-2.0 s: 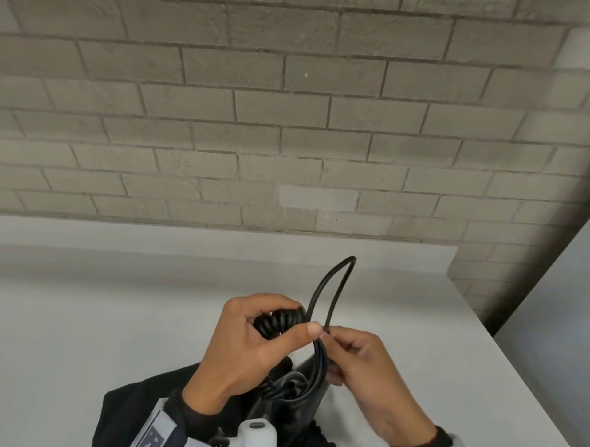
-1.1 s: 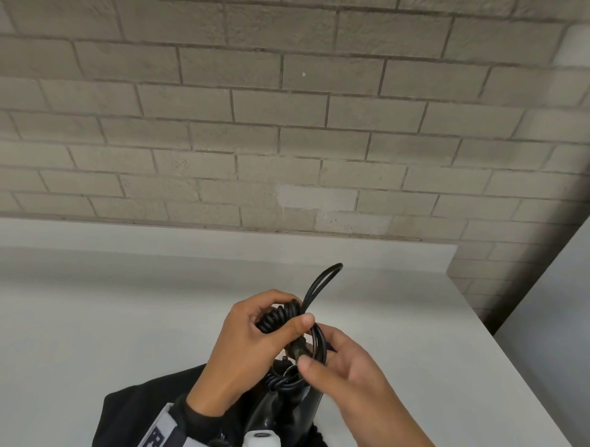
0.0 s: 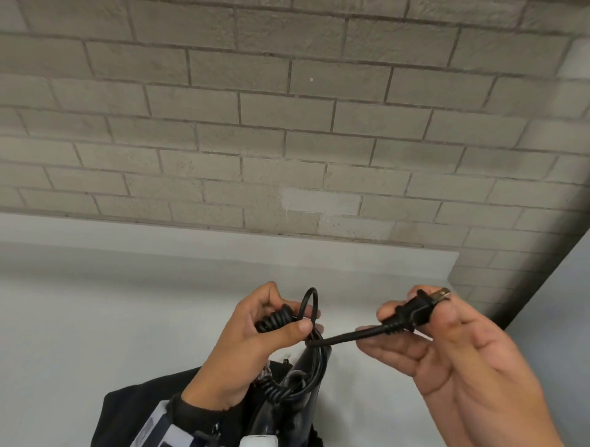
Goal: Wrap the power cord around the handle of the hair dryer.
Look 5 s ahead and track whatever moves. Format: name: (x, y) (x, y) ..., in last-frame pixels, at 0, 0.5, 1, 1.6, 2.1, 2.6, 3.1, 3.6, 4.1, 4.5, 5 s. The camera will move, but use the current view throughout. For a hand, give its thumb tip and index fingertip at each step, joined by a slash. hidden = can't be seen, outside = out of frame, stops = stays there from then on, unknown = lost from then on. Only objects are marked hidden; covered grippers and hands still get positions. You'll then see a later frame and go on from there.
black hair dryer with power cord: (291, 398) (289, 400) (289, 398) (293, 402) (293, 405) (296, 406) (295, 407) (296, 413) stops
left hand: (314, 326)/(278, 321) (309, 322)/(314, 293) (319, 348)/(321, 301) (317, 339)/(314, 327) (320, 347)/(317, 321) (319, 341)/(315, 317) (316, 336)/(308, 313) (315, 330)/(303, 281) (316, 317)/(320, 300) (325, 353)/(321, 326) (328, 349)/(326, 333)
right hand: (465, 344)/(408, 309) (485, 249)/(446, 260) (506, 206)/(462, 207) (405, 269)/(396, 255) (309, 334)/(293, 329) (300, 353)/(288, 352) (313, 367)/(299, 358) (312, 387)/(320, 366) (418, 289)/(396, 287) (398, 275)/(391, 270) (327, 332)/(354, 277)

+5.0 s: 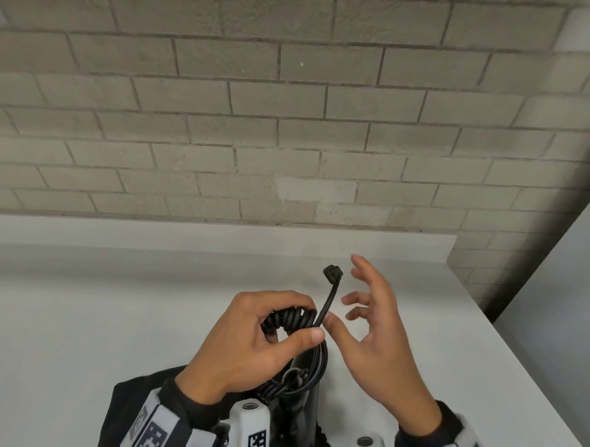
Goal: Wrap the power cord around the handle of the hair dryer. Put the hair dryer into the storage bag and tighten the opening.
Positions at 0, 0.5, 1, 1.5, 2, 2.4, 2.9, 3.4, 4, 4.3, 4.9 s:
black hair dryer with power cord: (297, 394) (297, 394) (299, 396) (297, 399) (297, 394) (302, 398) (304, 421) (308, 365) (316, 382) (317, 389) (323, 387)
left hand: (323, 331)/(322, 316) (324, 330)/(321, 321) (321, 321)/(320, 314) (322, 315)/(315, 304) (319, 327)/(306, 297) (312, 300)/(323, 288) (326, 394)/(304, 321) (379, 403)/(377, 348) (406, 416)/(387, 343) (417, 440)/(396, 359) outside/(392, 373)
right hand: (323, 316)/(348, 261) (328, 318)/(312, 320) (315, 343)/(298, 337) (295, 371)/(304, 346) (332, 404)/(345, 385) (318, 425)/(326, 393) (338, 439)/(337, 390) outside/(375, 391) (405, 376)/(369, 384) (425, 376)/(363, 396) (381, 397)/(376, 427)

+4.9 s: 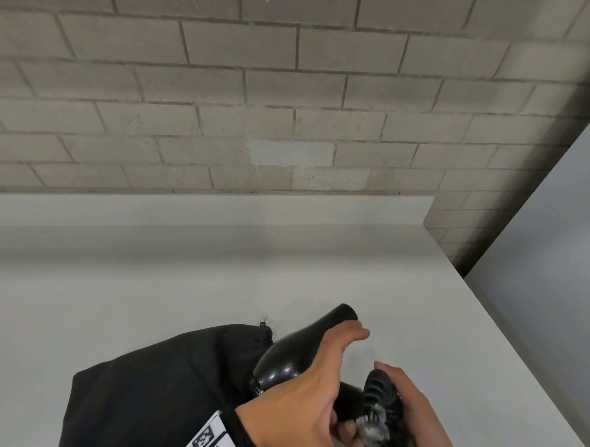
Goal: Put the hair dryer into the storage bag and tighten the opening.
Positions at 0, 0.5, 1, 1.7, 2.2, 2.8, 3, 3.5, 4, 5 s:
black hair dryer with power cord: (302, 355) (373, 319) (360, 324) (361, 332) (349, 332) (310, 354) (316, 400) (331, 404) (313, 369) hidden
black drawstring storage bag: (166, 389) (166, 389) (166, 389) (162, 393) (169, 358) (184, 332) (201, 335) (262, 313) (280, 310) (282, 323)
left hand: (372, 445)/(371, 336) (282, 352)/(265, 362) (291, 366)/(258, 377) (255, 358)/(265, 344) (265, 313)/(268, 280) (293, 284)/(311, 272) (319, 293)/(341, 282) (305, 375)/(309, 321) (278, 375)/(287, 365) (291, 405)/(295, 408)
right hand: (360, 359)/(355, 387) (371, 384)/(380, 343) (372, 372)/(383, 335) (379, 428)/(368, 385) (357, 444)/(347, 385) outside/(321, 440) (309, 411)/(293, 386) (314, 393)/(311, 381) (319, 333)/(309, 335) unknown

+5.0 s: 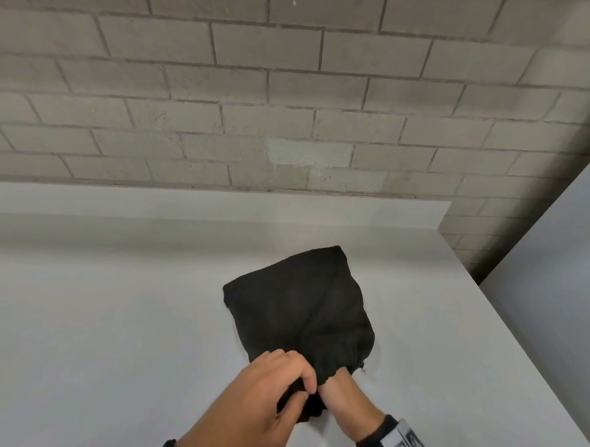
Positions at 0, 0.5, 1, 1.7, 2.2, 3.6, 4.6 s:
black drawstring storage bag: (300, 315) (305, 338) (302, 328) (300, 330) (298, 338) (282, 314) (242, 245)
left hand: (306, 395)/(311, 398) (278, 445)/outside (292, 425)/(285, 410) (212, 421)/(221, 374) (195, 399)/(205, 386) (275, 374)/(277, 344) (238, 271)/(227, 256)

